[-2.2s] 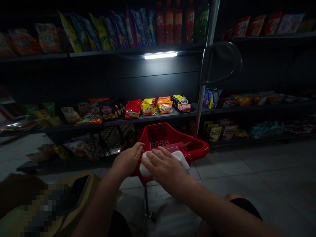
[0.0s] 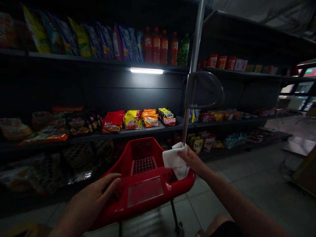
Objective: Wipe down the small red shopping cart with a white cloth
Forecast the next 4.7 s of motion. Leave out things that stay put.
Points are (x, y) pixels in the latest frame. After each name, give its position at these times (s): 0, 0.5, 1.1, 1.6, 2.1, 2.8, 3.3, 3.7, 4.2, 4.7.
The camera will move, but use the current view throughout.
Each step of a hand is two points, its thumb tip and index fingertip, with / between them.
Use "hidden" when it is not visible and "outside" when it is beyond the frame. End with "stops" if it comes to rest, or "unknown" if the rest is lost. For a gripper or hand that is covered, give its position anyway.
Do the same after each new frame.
small red shopping cart: (146, 174) (148, 174) (149, 175) (147, 174) (150, 175) (149, 175) (148, 175) (146, 175) (146, 175) (140, 182)
white cloth: (176, 160) (183, 176) (198, 172) (187, 181) (189, 185) (184, 181) (171, 186) (178, 186) (173, 192) (176, 203)
left hand: (117, 181)/(121, 177) (123, 181)/(125, 178) (120, 180)/(121, 178) (122, 180)/(122, 179) (122, 181)/(122, 180) (128, 183)/(129, 183) (123, 179)/(123, 179) (117, 180)/(119, 180) (114, 181)/(116, 181) (97, 192)/(104, 186)
right hand: (180, 149)/(178, 144) (182, 178)/(175, 175) (198, 180)/(195, 166) (187, 188)/(183, 172) (182, 202)/(172, 192) (177, 198)/(171, 195) (176, 190)/(174, 182) (182, 196)/(178, 183) (176, 199)/(172, 185) (178, 209)/(171, 197)

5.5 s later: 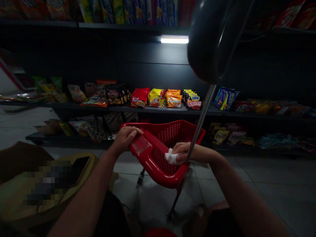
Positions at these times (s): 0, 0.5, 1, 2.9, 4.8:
small red shopping cart: (163, 149) (172, 152) (169, 153) (171, 150) hidden
white cloth: (172, 157) (156, 142) (149, 136) (159, 158) (151, 126)
left hand: (137, 131)/(142, 135) (141, 122)/(146, 130) (137, 122)/(141, 128) (142, 128)/(141, 119) unknown
right hand: (175, 158)/(170, 158) (156, 144)/(153, 141) (149, 138)/(146, 135) (159, 163)/(157, 154) (149, 122)/(147, 122)

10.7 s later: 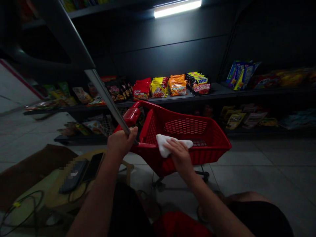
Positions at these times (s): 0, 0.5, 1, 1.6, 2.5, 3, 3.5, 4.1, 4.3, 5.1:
small red shopping cart: (173, 137) (171, 135) (169, 134) (167, 133) (164, 137) (166, 135) (166, 135) (167, 136) (164, 135) (165, 133)
white cloth: (169, 145) (166, 160) (169, 160) (165, 153) (181, 154) (170, 155) (201, 153) (195, 165) (210, 159) (200, 151)
left hand: (134, 129)/(133, 134) (136, 128)/(133, 136) (164, 137)/(163, 135) (163, 140)/(157, 142) (158, 139)/(151, 143) (160, 139)/(153, 144) (162, 141)/(155, 146) (162, 138)/(157, 144) (162, 139)/(157, 144) (164, 137)/(158, 143)
right hand: (172, 151)/(164, 144) (163, 168)/(155, 163) (166, 170)/(158, 166) (168, 155)/(166, 151) (187, 155)/(185, 150) (175, 157)/(175, 151) (203, 153)/(206, 148) (201, 160)/(201, 157) (218, 156)/(226, 156) (198, 147)/(199, 145)

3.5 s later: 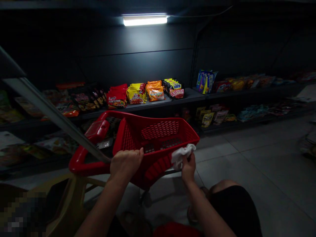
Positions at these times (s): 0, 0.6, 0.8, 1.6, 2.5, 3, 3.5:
white cloth: (182, 155) (178, 169) (191, 159) (181, 153) (184, 155) (153, 182) (164, 168)
right hand: (184, 154)/(186, 149) (182, 162)/(183, 159) (197, 155)/(203, 153) (179, 150)/(180, 147) (184, 150)/(185, 147) (152, 176)/(150, 171) (166, 165)/(169, 158)

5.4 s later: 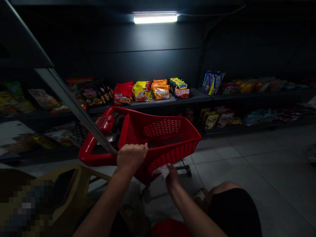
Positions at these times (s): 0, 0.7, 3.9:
white cloth: (162, 171) (163, 160) (149, 185)
right hand: (169, 165)/(168, 166) (166, 154)/(172, 149) (153, 173)/(154, 172)

